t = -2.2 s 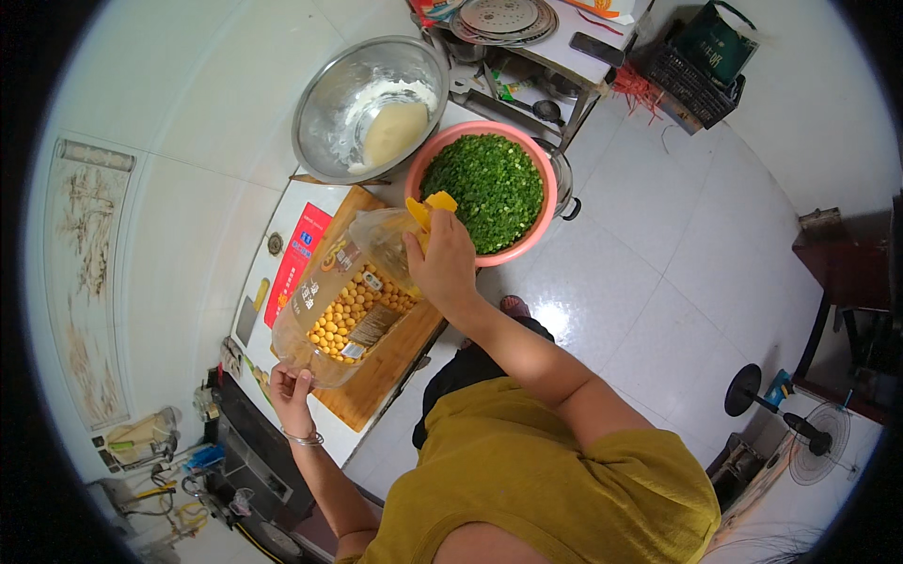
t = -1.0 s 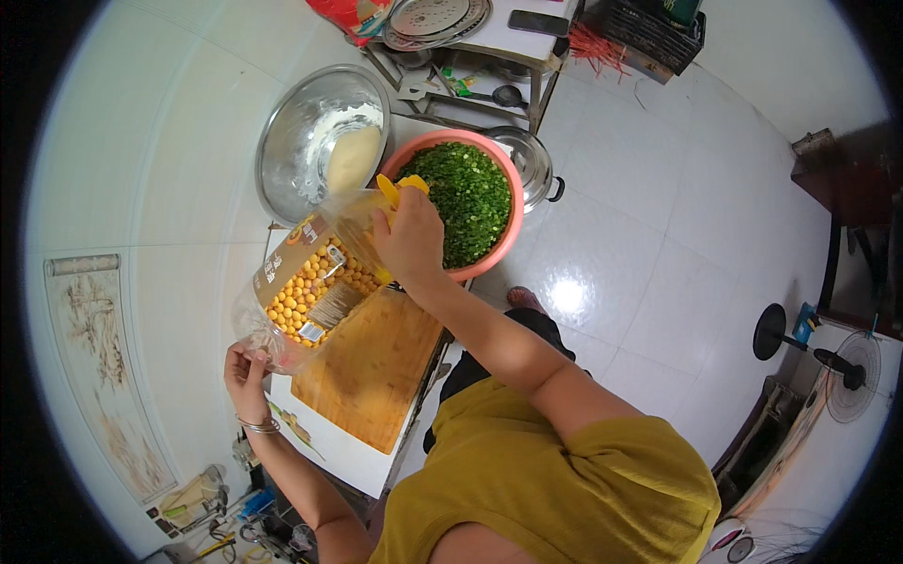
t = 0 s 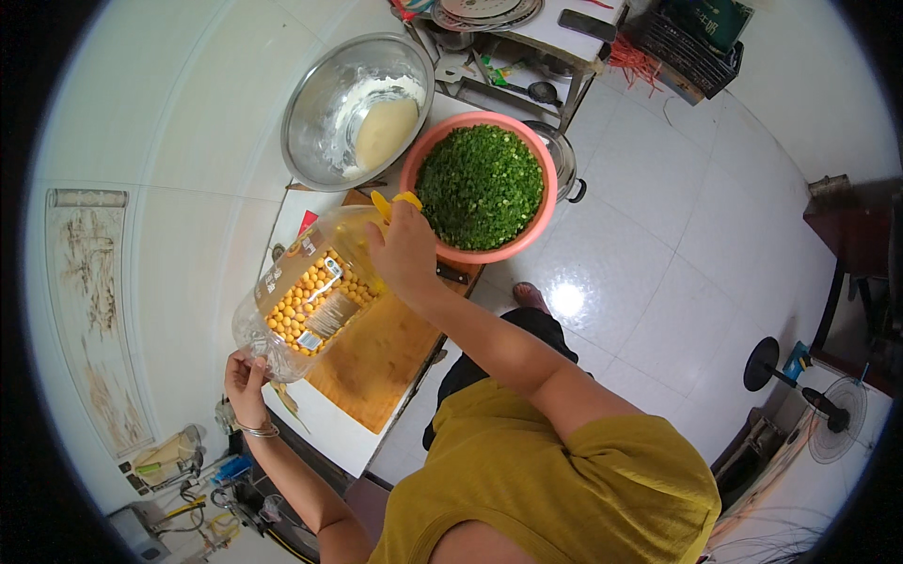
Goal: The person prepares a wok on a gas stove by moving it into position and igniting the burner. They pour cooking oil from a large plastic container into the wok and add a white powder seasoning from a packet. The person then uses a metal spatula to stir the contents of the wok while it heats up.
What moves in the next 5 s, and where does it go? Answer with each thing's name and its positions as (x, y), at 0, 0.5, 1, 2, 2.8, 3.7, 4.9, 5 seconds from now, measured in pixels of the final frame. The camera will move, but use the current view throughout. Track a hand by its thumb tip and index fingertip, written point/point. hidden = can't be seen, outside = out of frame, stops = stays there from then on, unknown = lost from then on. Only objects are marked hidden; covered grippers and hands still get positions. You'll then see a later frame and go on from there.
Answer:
large plastic cooking oil jug with yellow cap: (316, 290) (343, 291) (329, 292) (352, 314) (367, 415) (395, 498) outside outside
left hand: (257, 358)/(251, 352) (273, 354)/(266, 345) (271, 365)/(265, 360) (335, 394)/(330, 384) (400, 480)/(398, 467) (446, 501)/(436, 492) (472, 561)/(465, 555) outside
right hand: (371, 225)/(393, 214) (419, 235)/(442, 227) (390, 226)/(413, 214) (354, 267)/(369, 245) (294, 456)/(290, 442) (387, 561)/(381, 552) outside outside

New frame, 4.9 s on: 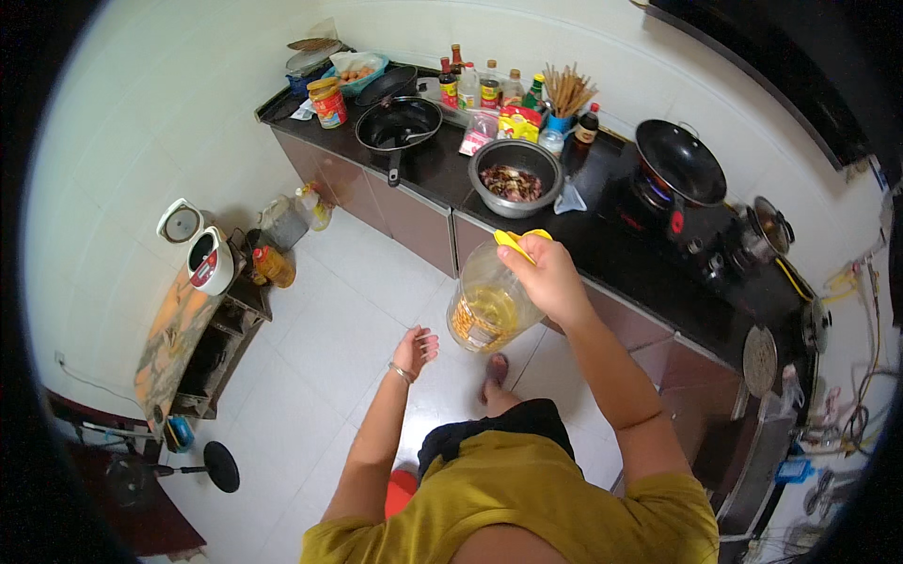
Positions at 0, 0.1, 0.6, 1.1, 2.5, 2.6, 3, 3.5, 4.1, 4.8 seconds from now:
large plastic cooking oil jug with yellow cap: (495, 293) (482, 256) (450, 172) (444, 137) stops
small frying pan with wooden handle: (387, 85) (387, 85) (387, 85) (387, 85) (387, 85) (387, 85) (383, 80) (379, 72) (361, 50) (205, 220)
left hand: (418, 327)/(430, 331) (404, 286)/(416, 293) (394, 181)/(397, 197) (392, 184)/(391, 187) (352, 177)/(356, 188) (354, 153)/(356, 165) (390, 105)/(395, 117) (391, 101)/(387, 105) (361, 100)/(361, 106) (267, 279)/(266, 283)
right hand: (500, 249)/(509, 261) (483, 199)/(493, 213) (447, 110)/(459, 125) (445, 79)/(454, 92) (476, 140)/(483, 134) (455, 145)/(459, 142) (396, 139)/(399, 141) (388, 144)/(389, 146) (374, 136)/(376, 136) (253, 265)/(261, 276)

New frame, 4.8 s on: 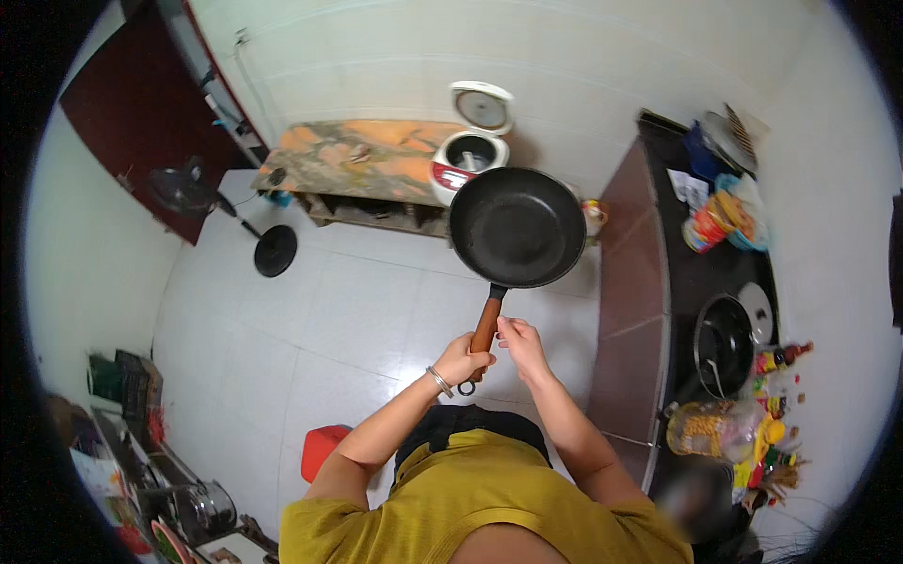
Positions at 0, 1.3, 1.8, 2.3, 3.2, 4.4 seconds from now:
small frying pan with wooden handle: (516, 227) (302, 154) (309, 156) (308, 151) hidden hidden
left hand: (496, 359)/(491, 348) (322, 211)/(321, 214) (324, 216)/(321, 221) (335, 205)/(329, 196) (522, 435)/(530, 428) outside
right hand: (502, 318)/(495, 328) (347, 210)/(351, 224) (342, 207)/(344, 219) (376, 220)/(376, 230) (514, 481)/(509, 472) outside

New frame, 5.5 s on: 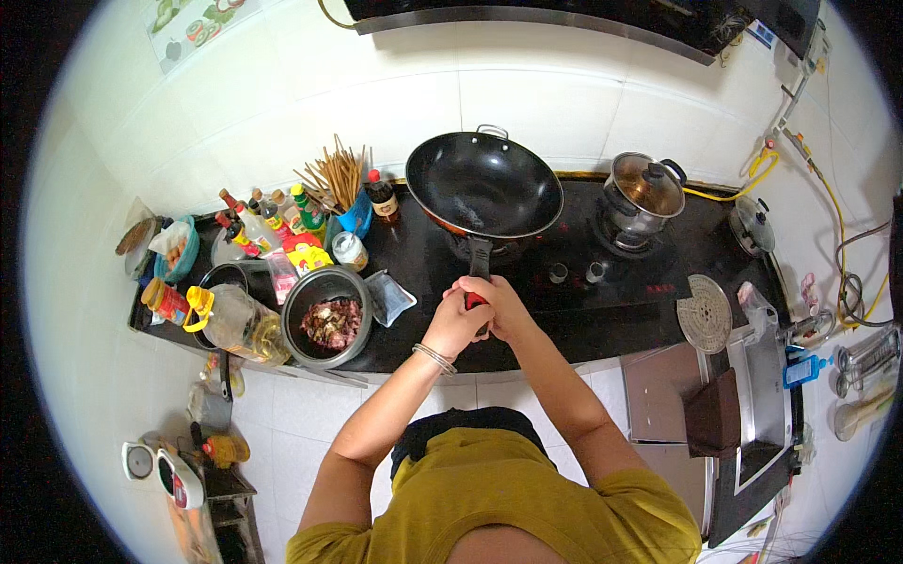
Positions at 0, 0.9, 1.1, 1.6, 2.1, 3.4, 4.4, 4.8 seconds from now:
black wok with red and black handle: (484, 185) (478, 202) (479, 200) (492, 172) (493, 176) (497, 187) (493, 195) (492, 194)
left hand: (491, 308)/(489, 308) (500, 329)/(498, 326) (504, 334)/(500, 324) (495, 336)/(487, 312) (501, 336)/(480, 298) (513, 325)/(509, 310) (486, 309)/(499, 316) (461, 328)/(480, 343)
right hand: (466, 281)/(457, 290) (473, 308)/(469, 314) (475, 308)/(470, 312) (477, 310)/(471, 310) (485, 308)/(475, 308) (485, 297)/(478, 301) (497, 290)/(478, 315) (518, 314)/(502, 335)

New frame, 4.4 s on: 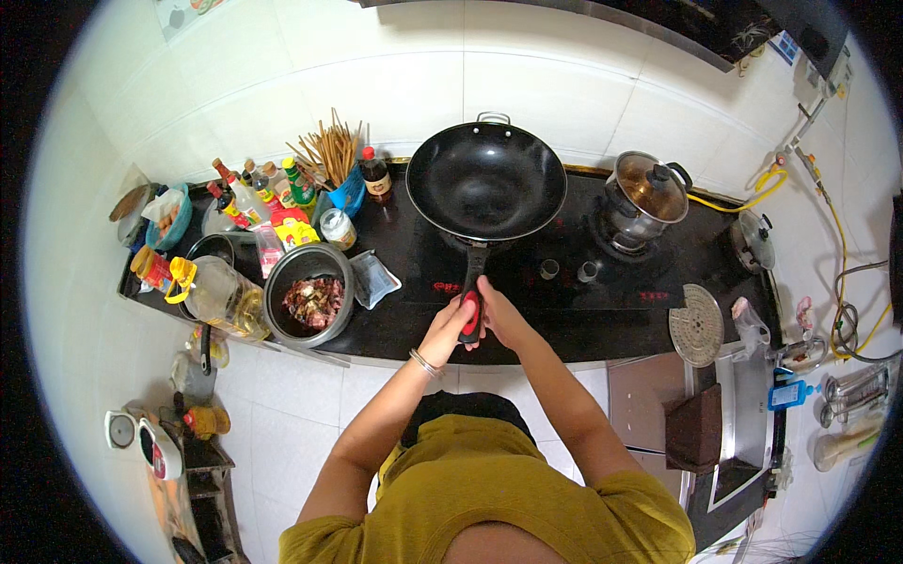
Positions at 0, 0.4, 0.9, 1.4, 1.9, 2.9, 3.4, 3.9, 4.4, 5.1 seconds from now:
round stove knob: (549, 269) (549, 269) (550, 271) (548, 267) (548, 270) (548, 269) (547, 270) (547, 270) (548, 273) (453, 375)
left hand: (467, 301)/(482, 309) (442, 318)/(461, 334) (458, 339)/(463, 348) (452, 337)/(454, 344) (452, 341)/(456, 349) (465, 340)/(466, 347) (459, 344)/(460, 350) (459, 344)/(459, 351) (460, 348)/(460, 354) (330, 382)/(345, 382)
right hand: (481, 281)/(460, 306) (503, 308)/(484, 328) (545, 269)/(552, 256) (538, 264)/(544, 259) (543, 273)/(548, 262) (537, 262)/(540, 262) (541, 262)/(541, 262) (541, 261)/(541, 263) (542, 262)/(543, 263) (365, 405)/(368, 394)

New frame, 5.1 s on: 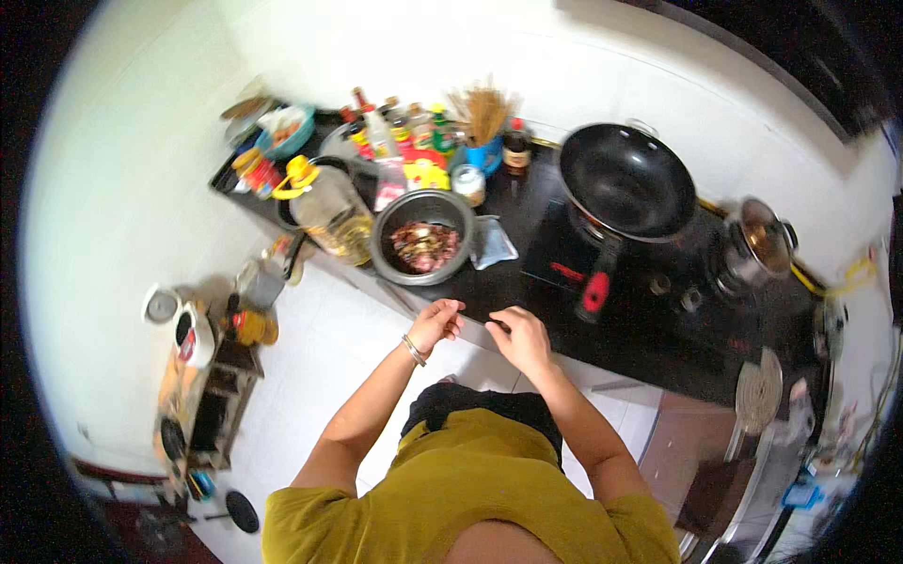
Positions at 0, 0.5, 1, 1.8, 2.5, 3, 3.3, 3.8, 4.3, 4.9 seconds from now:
large plastic cooking oil jug with yellow cap: (332, 211) (327, 222) (294, 205) (354, 187) (369, 143) (376, 138) (378, 136) (377, 141) stops
left hand: (453, 301)/(462, 308) (304, 312)/(317, 315) (275, 279)/(290, 279) (267, 220)/(268, 217) (283, 140)/(272, 140) (296, 123)/(284, 122) (299, 120)/(287, 121) (295, 129)/(284, 131) (293, 139)/(284, 143) (291, 130)/(281, 128)
right hand: (491, 325)/(495, 317) (268, 212)/(273, 197) (219, 148)/(234, 146) (337, 100)/(364, 105) (445, 89)/(460, 107) (462, 97)/(472, 116) (463, 96)/(474, 115) (454, 92)/(467, 108) (451, 90)/(467, 107) (454, 95)/(468, 115)

